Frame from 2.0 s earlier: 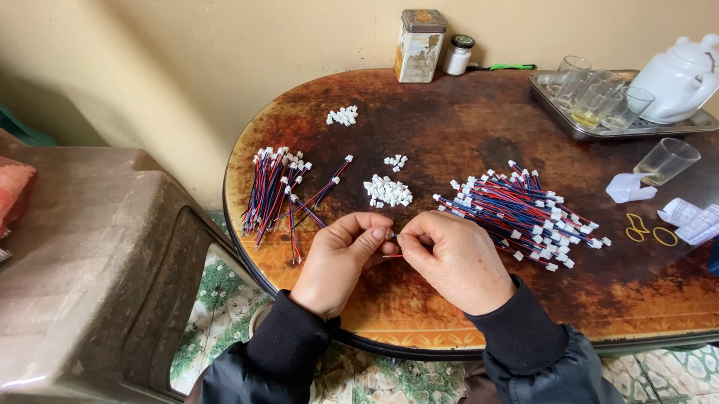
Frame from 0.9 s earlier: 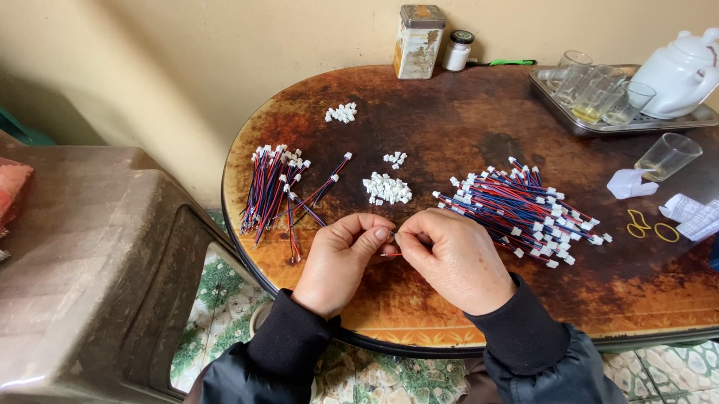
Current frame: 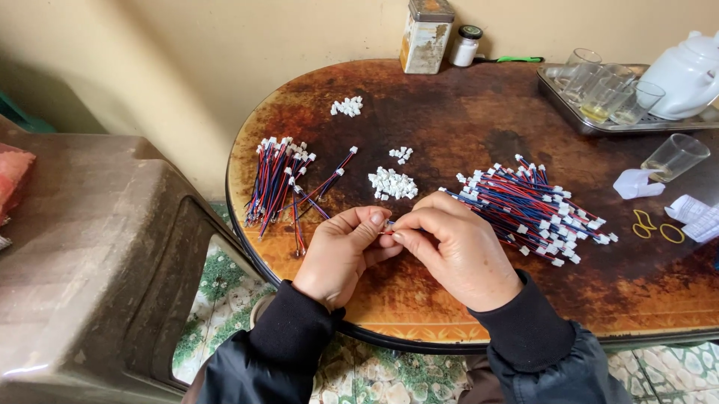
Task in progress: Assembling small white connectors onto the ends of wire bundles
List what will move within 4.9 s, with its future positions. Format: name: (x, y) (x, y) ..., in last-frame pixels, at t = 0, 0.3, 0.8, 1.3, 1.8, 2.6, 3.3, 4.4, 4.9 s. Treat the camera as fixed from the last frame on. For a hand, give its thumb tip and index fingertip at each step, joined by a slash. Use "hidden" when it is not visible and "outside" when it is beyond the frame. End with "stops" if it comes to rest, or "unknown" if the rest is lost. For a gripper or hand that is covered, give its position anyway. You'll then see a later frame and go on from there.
red and blue wire pair: (319, 195) (319, 195) (319, 195) (319, 195) (319, 195) (341, 169) (385, 186) (434, 193) (404, 216)
left hand: (381, 212)/(389, 216) (378, 211)/(387, 216) (381, 213)/(390, 217) (382, 213)/(390, 217) (387, 217)/(394, 218) (339, 169)/(333, 172) (378, 202)/(379, 198) (389, 209)/(393, 213) (398, 218)/(400, 226)
right hand: (400, 230)/(396, 229) (396, 232)/(397, 233) (405, 223)/(411, 234) (408, 220)/(413, 233) (400, 221)/(406, 229) (459, 186)/(459, 181) (405, 167)/(402, 163) (483, 172)/(475, 173) (412, 217)/(410, 213)

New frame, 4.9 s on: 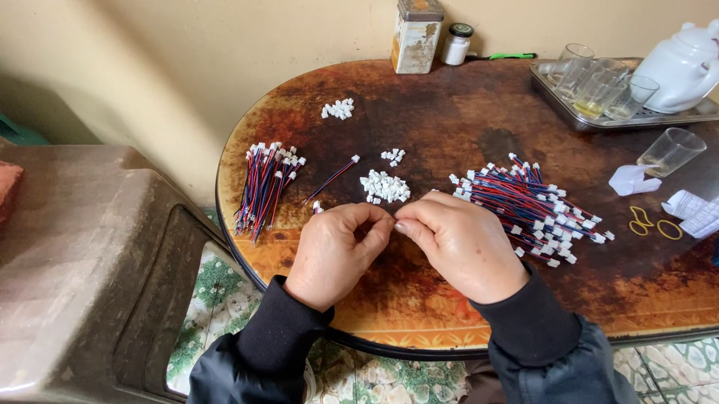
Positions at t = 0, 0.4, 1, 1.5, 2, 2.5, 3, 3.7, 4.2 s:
red and blue wire pair: (394, 221) (396, 207) (394, 212) (396, 206) (423, 217) (425, 218) (422, 220) (414, 226) (394, 232)
left hand: (388, 223)/(390, 231) (373, 204)/(379, 201) (384, 208)/(387, 210) (386, 211)/(387, 209) (355, 189)/(359, 182) (373, 201)/(372, 196) (373, 200)/(370, 198) (388, 219)/(388, 212) (367, 217)/(372, 208)
right hand: (401, 221)/(400, 218) (411, 209)/(403, 214) (406, 212)/(401, 225) (403, 207)/(396, 205) (427, 208)/(421, 213) (432, 212)/(425, 217) (428, 210)/(422, 218) (417, 214)/(410, 225) (402, 226)/(399, 235)

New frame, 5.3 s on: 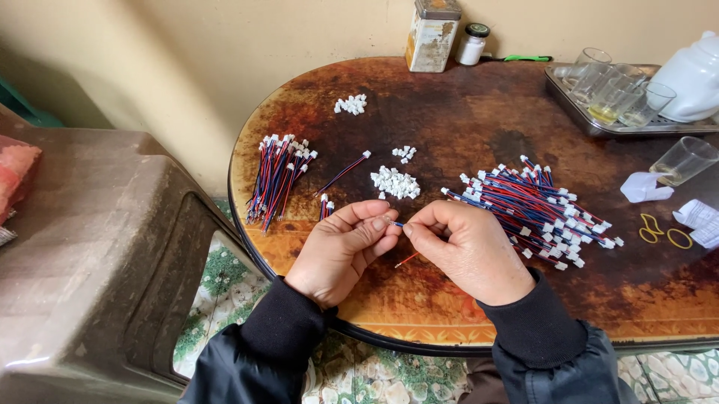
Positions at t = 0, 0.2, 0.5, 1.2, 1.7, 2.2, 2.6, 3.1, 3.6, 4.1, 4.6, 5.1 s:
red and blue wire pair: (402, 232) (402, 232) (403, 232) (402, 230) (401, 231) (398, 232) (389, 221) (393, 218) (396, 219) (396, 219) (401, 222) (463, 201)
red and blue wire pair: (343, 173) (343, 173) (343, 173) (343, 173) (343, 173) (343, 173) (343, 173) (343, 173) (343, 173) (343, 173) (343, 173) (357, 164)
small white connector: (389, 221) (389, 221) (388, 221) (388, 221) (391, 222) (392, 223) (384, 214) (383, 214) (386, 216) (387, 217) (397, 219) (446, 191)
left hand: (382, 221)/(386, 210) (383, 221)/(386, 210) (383, 220)/(384, 210) (381, 219)/(382, 211) (386, 219)/(387, 212) (390, 221)/(392, 218) (378, 211)/(383, 208) (376, 212)/(381, 209) (381, 215)/(385, 212) (381, 215)/(386, 211) (394, 219)/(397, 216) (348, 180)/(325, 171)
right hand: (410, 228)/(408, 237) (411, 227)/(409, 236) (411, 225)/(411, 235) (409, 220)/(413, 233) (408, 224)/(407, 233) (405, 225)/(401, 230) (402, 219)/(393, 223) (399, 233)/(398, 234) (407, 218)/(411, 225) (409, 216)/(411, 225) (408, 220)/(415, 226) (486, 195)/(490, 193)

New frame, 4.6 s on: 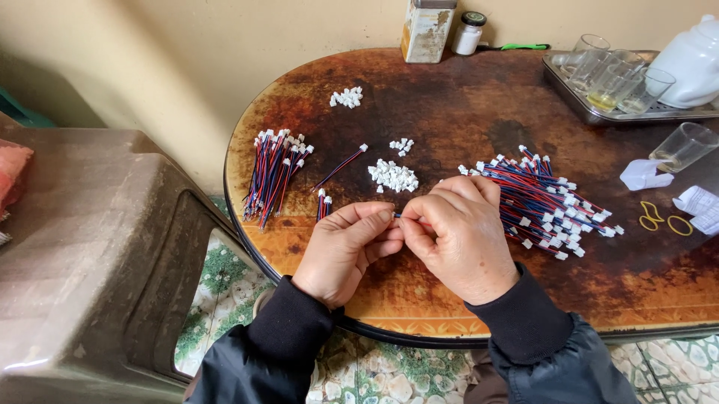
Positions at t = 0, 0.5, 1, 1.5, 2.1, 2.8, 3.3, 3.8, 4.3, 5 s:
red and blue wire pair: (398, 217) (460, 194) hidden hidden hidden hidden hidden hidden hidden hidden
red and blue wire pair: (339, 167) (351, 160) (391, 161) (409, 204) (414, 194) (397, 202) (395, 200) (408, 208) (419, 212) (413, 215)
small white connector: (393, 214) (443, 184) hidden hidden hidden hidden hidden hidden hidden hidden
left hand: (391, 214)/(394, 211) (344, 176)/(321, 167) (367, 164)/(348, 165) (409, 211)/(413, 200) (361, 202)/(368, 207) (379, 203)/(381, 198) (384, 200)/(387, 206) (369, 189)/(372, 185) (375, 192)/(371, 193) (377, 205)/(383, 204)
right hand: (404, 214)/(411, 221) (483, 188)/(487, 185) (432, 177)/(441, 160) (418, 204)/(410, 200) (460, 195)/(453, 183) (411, 201)/(405, 204) (411, 198)/(402, 195) (417, 197)/(408, 203) (425, 202)/(420, 205) (418, 207)/(416, 210)

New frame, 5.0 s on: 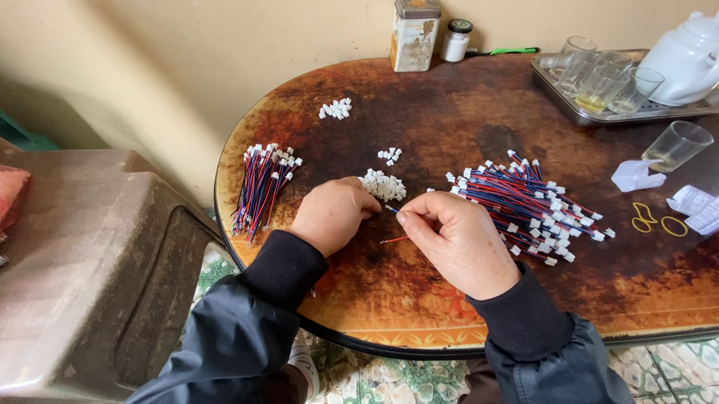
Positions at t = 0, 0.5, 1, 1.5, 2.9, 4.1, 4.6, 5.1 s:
red and blue wire pair: (398, 224) (396, 227) (392, 230) (389, 230) (387, 231) (387, 231) (385, 235) (384, 236)
left hand: (369, 213)/(374, 213) (365, 198)/(367, 199) (379, 221)/(382, 218) (380, 219)/(384, 222) (378, 214)/(381, 223) (366, 209)/(377, 214) (369, 209)/(382, 216) (375, 212)/(382, 215)
right hand: (405, 216)/(402, 219) (402, 219)/(400, 220) (398, 226)/(395, 229) (398, 223)/(393, 227) (394, 227)/(391, 228) (394, 228)/(395, 234) stops

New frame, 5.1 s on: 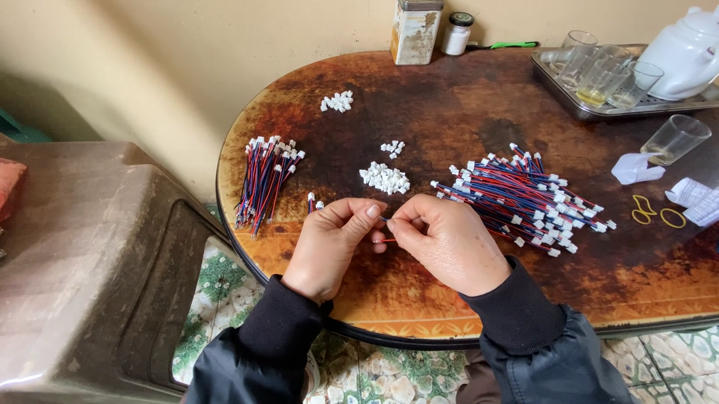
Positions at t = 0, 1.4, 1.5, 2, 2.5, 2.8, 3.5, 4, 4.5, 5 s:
red and blue wire pair: (388, 229) (382, 217) (381, 216) (384, 213) (383, 212) (382, 214) (387, 209) (458, 192) hidden hidden
red and blue wire pair: (310, 205) (310, 205) (310, 205) (310, 205) (310, 205) (310, 205) (310, 205) (310, 205) (319, 202) (261, 238)
small white connector: (380, 218) (373, 212) (372, 212) (376, 212) (374, 211) (376, 212) (382, 208) (436, 183) hidden hidden
left hand: (379, 205)/(385, 209) (368, 207)/(380, 207) (368, 206)/(379, 206) (369, 209)/(370, 194) (367, 208)/(370, 194) (369, 208)/(372, 196) (372, 202)/(370, 188) (334, 213)/(307, 212) (318, 204)/(311, 205) (372, 208)/(378, 205)
right hand: (397, 224)/(396, 229) (387, 226)/(385, 227) (388, 225)/(387, 225) (394, 211)/(399, 222) (397, 207)/(400, 217) (395, 208)/(396, 218) (395, 206)/(396, 211) (477, 178)/(478, 177) (386, 208)/(378, 204) (382, 203)/(375, 199)

